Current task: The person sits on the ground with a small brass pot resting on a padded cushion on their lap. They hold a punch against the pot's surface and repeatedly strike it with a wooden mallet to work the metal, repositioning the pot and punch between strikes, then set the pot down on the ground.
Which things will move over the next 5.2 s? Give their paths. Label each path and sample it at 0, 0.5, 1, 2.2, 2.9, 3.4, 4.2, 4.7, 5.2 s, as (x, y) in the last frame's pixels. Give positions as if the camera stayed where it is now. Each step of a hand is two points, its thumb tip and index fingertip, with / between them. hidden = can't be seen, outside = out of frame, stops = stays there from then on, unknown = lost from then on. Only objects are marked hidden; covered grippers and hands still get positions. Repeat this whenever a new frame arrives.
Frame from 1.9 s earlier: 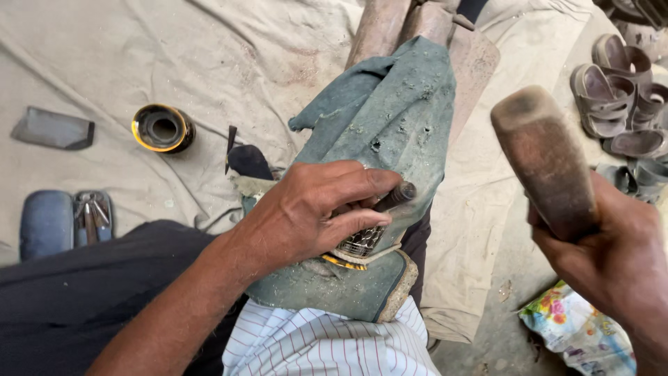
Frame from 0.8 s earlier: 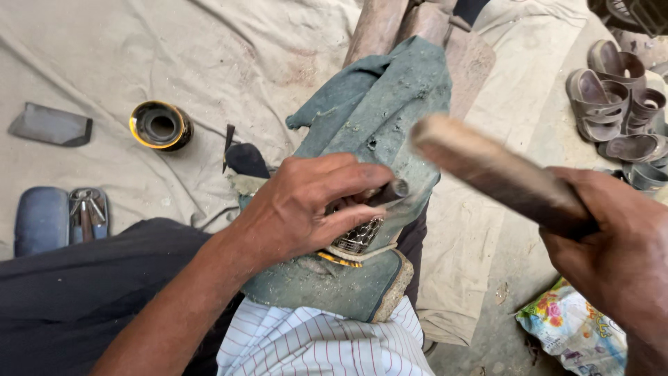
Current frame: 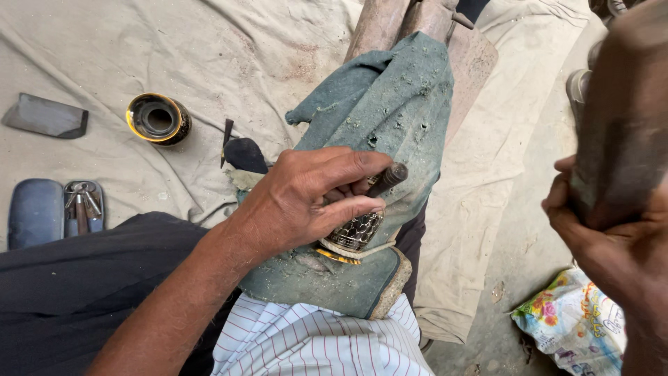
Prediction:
wooden mallet stick: (624, 125) (620, 118) (628, 144) (498, 206) (612, 158) (619, 208) (568, 132) (555, 158) (616, 197)
dark metal punch: (384, 182) (381, 181) (370, 190) (388, 206) (389, 205) (390, 199) (380, 183) (389, 189) (384, 193)
left hand: (380, 212)/(391, 167) (374, 209)/(384, 167) (372, 221)/(370, 173) (380, 230)/(389, 190) (380, 230)/(390, 191) (380, 226)/(390, 186) (379, 215)/(378, 165) (379, 219)/(383, 175) (380, 221)/(384, 175)
right hand: (546, 194)/(561, 177) (554, 215)/(551, 172) (543, 214)/(565, 189) (539, 233)/(546, 201) (533, 223)/(541, 198) (544, 205)/(564, 199) (542, 197)/(559, 181) (532, 208)/(531, 171) (541, 205)/(570, 171)

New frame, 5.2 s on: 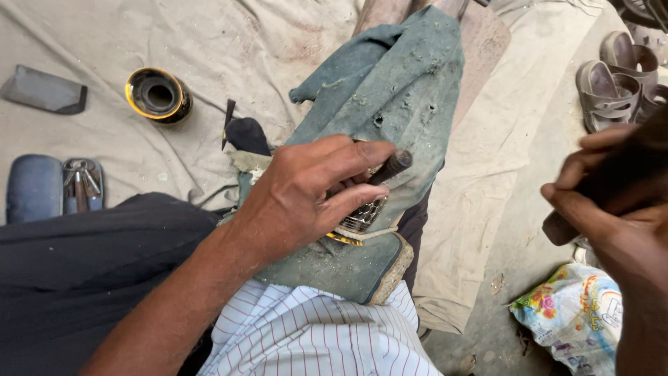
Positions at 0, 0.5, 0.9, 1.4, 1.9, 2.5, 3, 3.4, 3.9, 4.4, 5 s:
wooden mallet stick: (624, 180) (639, 118) (644, 177) (551, 131) (463, 219) (425, 186) (480, 171) (600, 174) (413, 161) (446, 178) (450, 153)
dark metal punch: (387, 171) (384, 170) (393, 172) (315, 173) (313, 231) (297, 166) (323, 172) (348, 178) (320, 191) (316, 197) (330, 187)
engraved black and brass pot: (361, 211) (361, 211) (361, 211) (361, 211) (361, 211) (348, 194) (354, 195) (359, 200) (356, 198) (378, 207) (378, 207)
left hand: (382, 200)/(388, 153) (379, 197)/(385, 155) (382, 203)/(390, 161) (334, 197)/(322, 157) (327, 255)/(322, 229) (305, 191)/(303, 156) (337, 198)/(332, 156) (354, 203)/(350, 158) (317, 215)/(318, 182) (331, 209)/(327, 187) (348, 199)/(335, 168)
right hand: (547, 189)/(578, 153) (570, 166)/(582, 140) (566, 186)/(612, 147) (500, 204)/(511, 184) (409, 264)/(423, 228) (367, 253)/(378, 211) (418, 234)/(433, 197) (517, 185)/(554, 141) (393, 235)/(399, 185) (412, 237)/(424, 193) (531, 200)/(534, 149)

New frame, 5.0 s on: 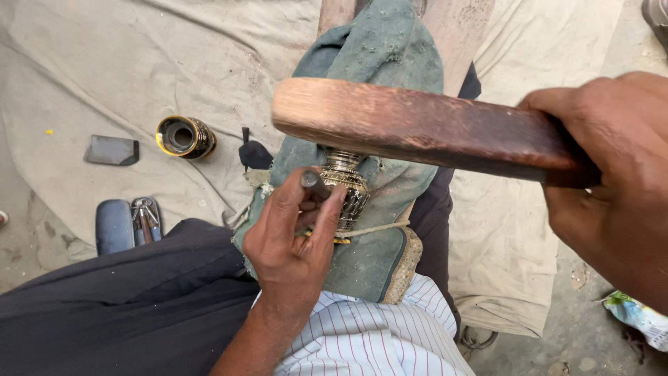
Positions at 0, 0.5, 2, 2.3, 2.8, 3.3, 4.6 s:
wooden mallet stick: (436, 131) (412, 146) (449, 137) (484, 128) (464, 168) (518, 124) (471, 129)
dark metal punch: (315, 187) (317, 186) (337, 183) (343, 184) (351, 189) (355, 187) (319, 175)
left hand: (339, 196)/(314, 167) (337, 195)/(313, 164) (352, 203)/(337, 160) (352, 203)/(342, 158) (355, 208)/(347, 165) (356, 209)/(355, 167) (340, 193)/(324, 156)
right hand: (545, 165)/(528, 105) (534, 160)/(509, 116) (548, 181)/(531, 139) (542, 178)/(527, 146) (534, 188)/(531, 157) (547, 201)/(550, 176) (514, 195)/(508, 164)

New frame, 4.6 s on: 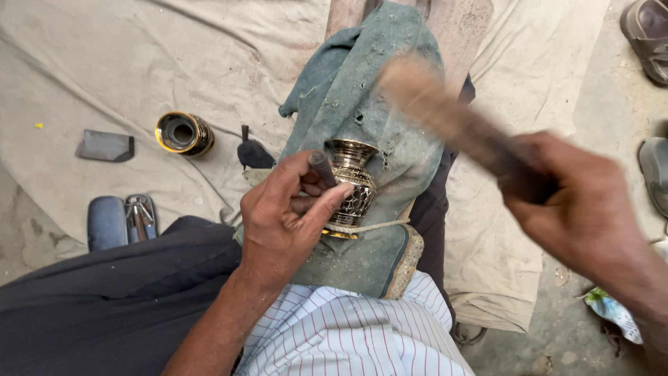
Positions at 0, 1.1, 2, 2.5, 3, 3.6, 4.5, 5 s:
wooden mallet stick: (468, 131) (585, 50) (466, 83) (444, 111) (447, 102) (539, 18) (507, 19) (563, 13)
dark metal punch: (325, 172) (323, 157) (338, 153) (332, 153) (328, 149) stops
left hand: (346, 190)/(330, 154) (343, 178)/(326, 134) (352, 180)/(337, 135) (349, 174)/(331, 145) (348, 171)/(330, 138) (346, 170)/(325, 133) (344, 168)/(321, 128) (344, 169)/(322, 134)
right hand: (508, 194)/(503, 165) (557, 111)/(576, 92) (550, 139)/(524, 95) (544, 124)/(514, 84) (549, 109)/(515, 75) (536, 98)/(501, 55) (519, 76)/(516, 52) (496, 69)/(495, 35)

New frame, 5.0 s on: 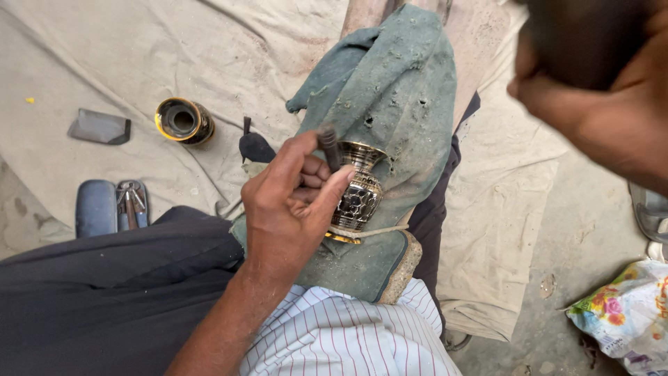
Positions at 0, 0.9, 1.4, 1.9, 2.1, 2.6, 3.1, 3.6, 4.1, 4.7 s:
wooden mallet stick: (584, 40) (577, 49) (571, 38) (438, 133) (451, 101) (566, 103) (521, 221) (490, 227) (577, 213) (600, 192)
dark metal punch: (331, 151) (329, 155) (323, 163) (346, 173) (345, 159) (372, 164) (414, 204) (416, 210) (414, 198) (410, 189)
left hand: (350, 174)/(331, 137) (347, 174)/(329, 142) (350, 176)/(331, 139) (359, 186)/(345, 153) (361, 183)/(344, 154) (384, 187)/(377, 138) (393, 223)/(421, 194) (393, 228)/(431, 197) (396, 221)/(423, 188) (396, 213)/(418, 176)
right hand: (511, 88)/(514, 54) (576, 57)/(545, 43) (546, 115)/(555, 88) (516, 154)/(527, 124) (510, 140)/(511, 108) (524, 175)/(543, 149) (452, 264)/(467, 248) (495, 249)/(501, 233) (493, 243)/(504, 226) (504, 230)/(513, 219)

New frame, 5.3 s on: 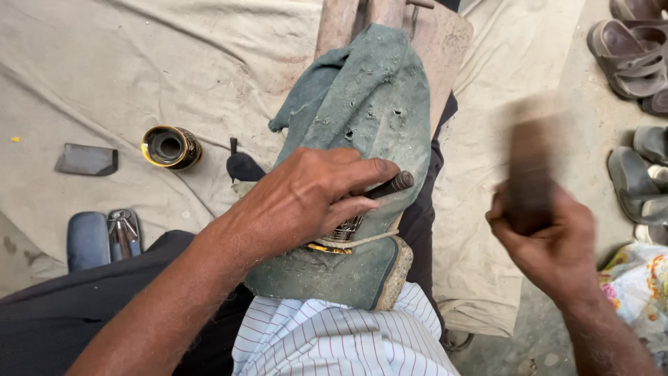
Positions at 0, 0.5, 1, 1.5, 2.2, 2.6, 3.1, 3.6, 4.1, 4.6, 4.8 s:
wooden mallet stick: (530, 167) (534, 149) (570, 142) (474, 164) (551, 151) (590, 160) (514, 164) (583, 216) (422, 185) (420, 185) (405, 188)
dark metal punch: (386, 188) (383, 186) (382, 184) (377, 184) (378, 185) (378, 186) (379, 185) (387, 193) (314, 200) (285, 187) (297, 193)
engraved black and brass pot: (342, 227) (342, 227) (342, 227) (342, 227) (342, 227) (342, 227) (342, 227) (342, 227) (338, 207) (334, 203) (334, 204)
left hand: (377, 214)/(392, 178) (373, 211)/(386, 176) (373, 208)/(386, 168) (372, 208)/(383, 168) (374, 207)/(383, 165) (371, 211)/(383, 171) (369, 215)/(383, 171) (373, 219)/(387, 183) (316, 211)/(317, 180) (292, 207)/(282, 175) (301, 212)/(293, 177)
right hand: (501, 219)/(503, 196) (481, 201)/(490, 174) (482, 194)/(492, 169) (501, 203)/(502, 177) (506, 196)/(514, 163) (510, 201)/(517, 179) (502, 200)/(513, 185) (523, 200)/(553, 182) (398, 248)/(397, 216) (388, 254)/(389, 217) (383, 252)/(380, 216)

